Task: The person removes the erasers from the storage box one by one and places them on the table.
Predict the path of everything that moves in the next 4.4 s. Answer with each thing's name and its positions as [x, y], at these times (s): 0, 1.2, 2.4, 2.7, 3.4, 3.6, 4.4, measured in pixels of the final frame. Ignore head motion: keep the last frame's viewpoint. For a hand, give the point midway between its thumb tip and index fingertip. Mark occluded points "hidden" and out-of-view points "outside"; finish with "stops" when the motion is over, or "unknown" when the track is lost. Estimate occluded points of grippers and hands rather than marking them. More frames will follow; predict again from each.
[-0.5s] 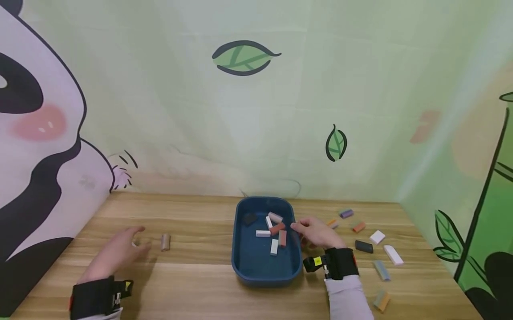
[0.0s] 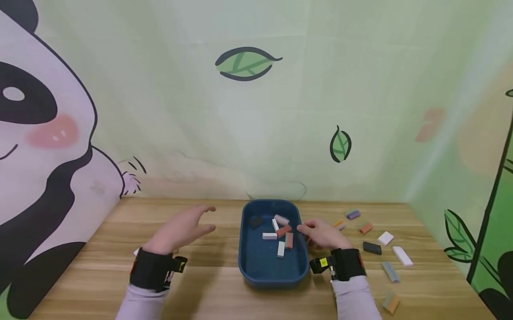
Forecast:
red and grey eraser: [289, 240] hidden hidden hidden [190, 254] [187, 260] hidden
left hand: [217, 213] [287, 236] [284, 232] [261, 222] [196, 247] stops

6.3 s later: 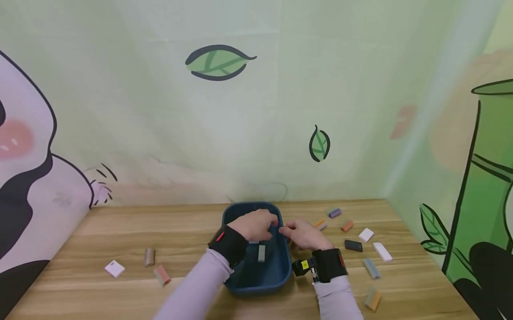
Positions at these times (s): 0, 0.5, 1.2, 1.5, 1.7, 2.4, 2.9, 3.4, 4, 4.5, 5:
red and grey eraser: hidden hidden [264, 217] hidden hidden hidden [249, 220] [216, 229] [198, 231] [178, 241] [176, 244]
left hand: [269, 227] [268, 226] [267, 226] [267, 225] [267, 224] [266, 230] [251, 216] [222, 222] [206, 225] [187, 234] [185, 239]

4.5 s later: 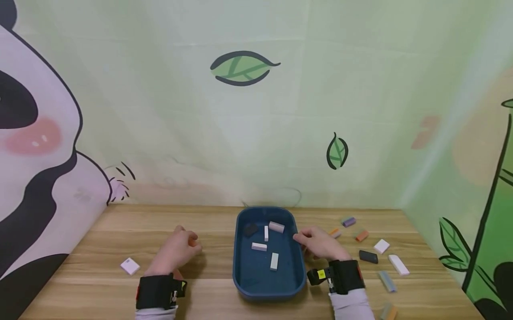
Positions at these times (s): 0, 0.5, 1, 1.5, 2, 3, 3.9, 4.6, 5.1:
red and grey eraser: [193, 242] [191, 245] [189, 248] hidden hidden [189, 252] stops
left hand: [201, 235] [199, 240] [196, 245] [201, 239] [210, 233] [248, 240] [274, 249] [276, 253] [277, 255]

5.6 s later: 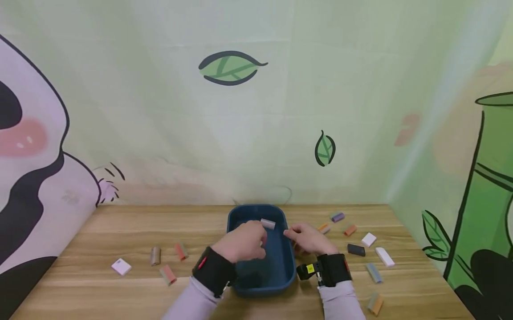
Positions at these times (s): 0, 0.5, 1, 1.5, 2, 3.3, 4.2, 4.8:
pale green-white eraser: hidden [192, 253] [155, 256] [136, 291] [136, 294] [139, 287] stops
black eraser: [242, 227] [242, 227] [242, 227] [242, 227] [242, 227] hidden hidden [251, 233]
left hand: [259, 244] [205, 245] [166, 249] [149, 269] [152, 270] [249, 218] [249, 228] [248, 229]

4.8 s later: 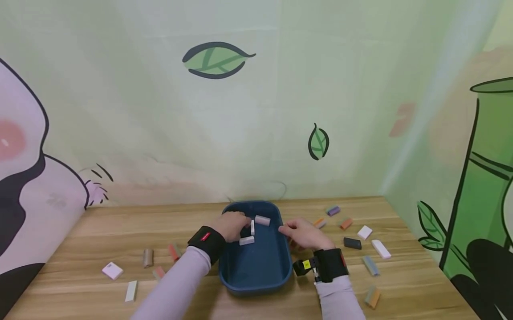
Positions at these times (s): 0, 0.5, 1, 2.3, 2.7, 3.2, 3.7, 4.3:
black eraser: [245, 231] [245, 232] [245, 231] [178, 255] [185, 272] [185, 273] [180, 274] [180, 274]
left hand: [243, 226] [243, 227] [243, 226] [188, 249] [192, 266] [192, 266] [204, 245] [256, 218]

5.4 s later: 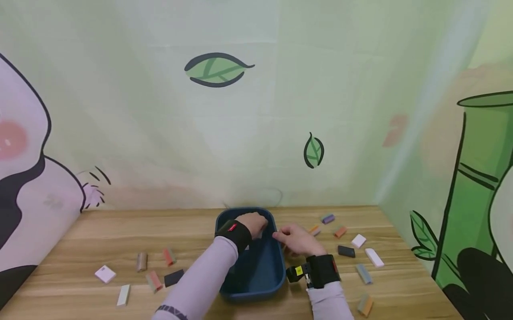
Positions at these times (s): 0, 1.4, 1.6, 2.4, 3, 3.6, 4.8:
light grey eraser: hidden [201, 216] [186, 226] [174, 236] stops
left hand: [257, 228] [204, 213] [192, 219] [183, 227] [196, 212] [242, 220] [240, 247]

